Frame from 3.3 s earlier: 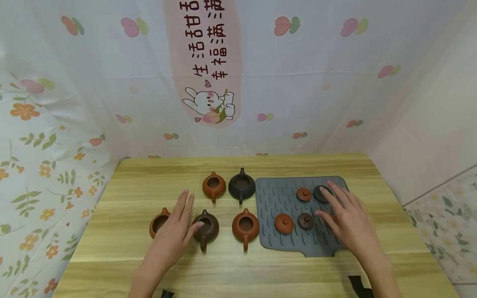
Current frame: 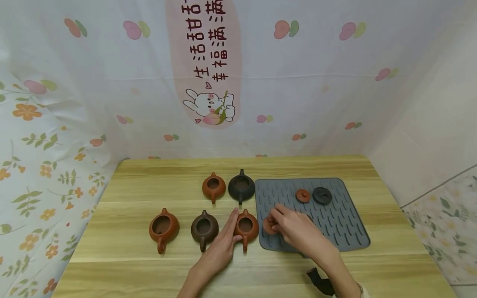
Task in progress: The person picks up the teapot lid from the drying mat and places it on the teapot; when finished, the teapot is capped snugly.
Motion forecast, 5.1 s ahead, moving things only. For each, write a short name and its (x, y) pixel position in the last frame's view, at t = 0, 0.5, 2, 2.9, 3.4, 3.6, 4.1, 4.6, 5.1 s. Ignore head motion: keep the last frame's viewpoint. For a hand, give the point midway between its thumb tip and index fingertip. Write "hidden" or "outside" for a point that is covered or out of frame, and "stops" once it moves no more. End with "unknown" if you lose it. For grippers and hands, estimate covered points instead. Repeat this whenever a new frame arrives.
red clay teapot lid: (271, 224) (260, 218) (244, 222) stops
left hand: (243, 223) (243, 223) (243, 223) (243, 224) (243, 224) (242, 223) (239, 203) (238, 183) (240, 182)
right hand: (277, 228) (269, 221) (249, 218) (248, 219) (248, 221) (248, 221) (267, 216) (299, 202) (313, 199)

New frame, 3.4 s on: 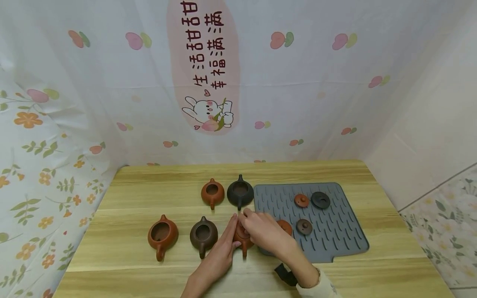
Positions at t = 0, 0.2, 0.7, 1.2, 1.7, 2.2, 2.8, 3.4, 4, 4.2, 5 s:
black teapot lid: (320, 200) (320, 200) (320, 200) (320, 200) (320, 200) (320, 199) (319, 199) (318, 199) (316, 197) (309, 197) (281, 198)
left hand: (242, 229) (242, 229) (238, 208) (237, 188) (239, 187) (239, 188) (236, 189) stops
right hand: (248, 226) (247, 226) (266, 220) (298, 206) (311, 203) (321, 198) (323, 198) (324, 199) (321, 198) (315, 197) (286, 200)

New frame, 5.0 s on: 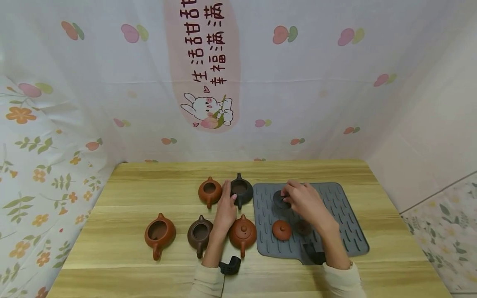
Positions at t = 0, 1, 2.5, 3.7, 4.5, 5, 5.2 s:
black teapot lid: (282, 199) (254, 198) (240, 188) stops
right hand: (287, 200) (258, 197) (242, 184) (242, 185) (258, 192) (296, 219) (302, 227)

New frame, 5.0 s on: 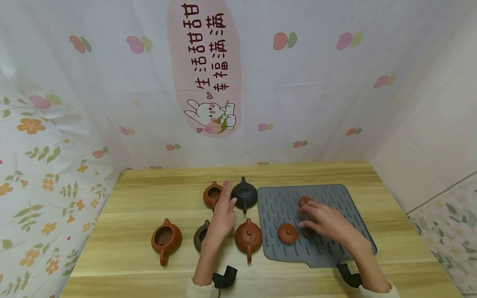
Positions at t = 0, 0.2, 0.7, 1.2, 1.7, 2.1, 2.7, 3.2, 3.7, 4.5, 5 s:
dark brown teapot lid: (309, 230) (309, 230) (310, 229) (309, 230) (309, 230) (309, 230) (281, 220) (255, 222) (239, 225) (207, 235) (205, 236)
left hand: (234, 189) (221, 191) (199, 210) (200, 223) (206, 232) stops
right hand: (301, 222) (307, 230) (311, 231) (312, 231) (312, 232) (312, 230) (284, 222) (260, 224) (241, 226) (209, 231) (206, 230)

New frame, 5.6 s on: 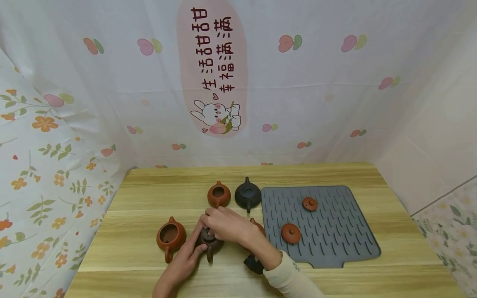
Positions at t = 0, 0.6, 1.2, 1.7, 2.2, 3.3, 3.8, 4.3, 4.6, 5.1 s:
left hand: (208, 233) (208, 233) (208, 233) (209, 231) (209, 227) (212, 201) (213, 195) stops
right hand: (209, 230) (209, 231) (210, 234) (226, 224) (273, 211) (314, 195) (312, 201) stops

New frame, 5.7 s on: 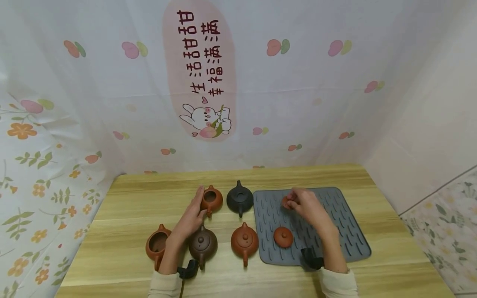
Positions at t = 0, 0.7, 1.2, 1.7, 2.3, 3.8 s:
small red clay teapot lid: (288, 203) (265, 204) (249, 204) (229, 204) (216, 202) (208, 197)
right hand: (291, 204) (267, 205) (253, 204) (232, 204) (220, 204) (207, 195)

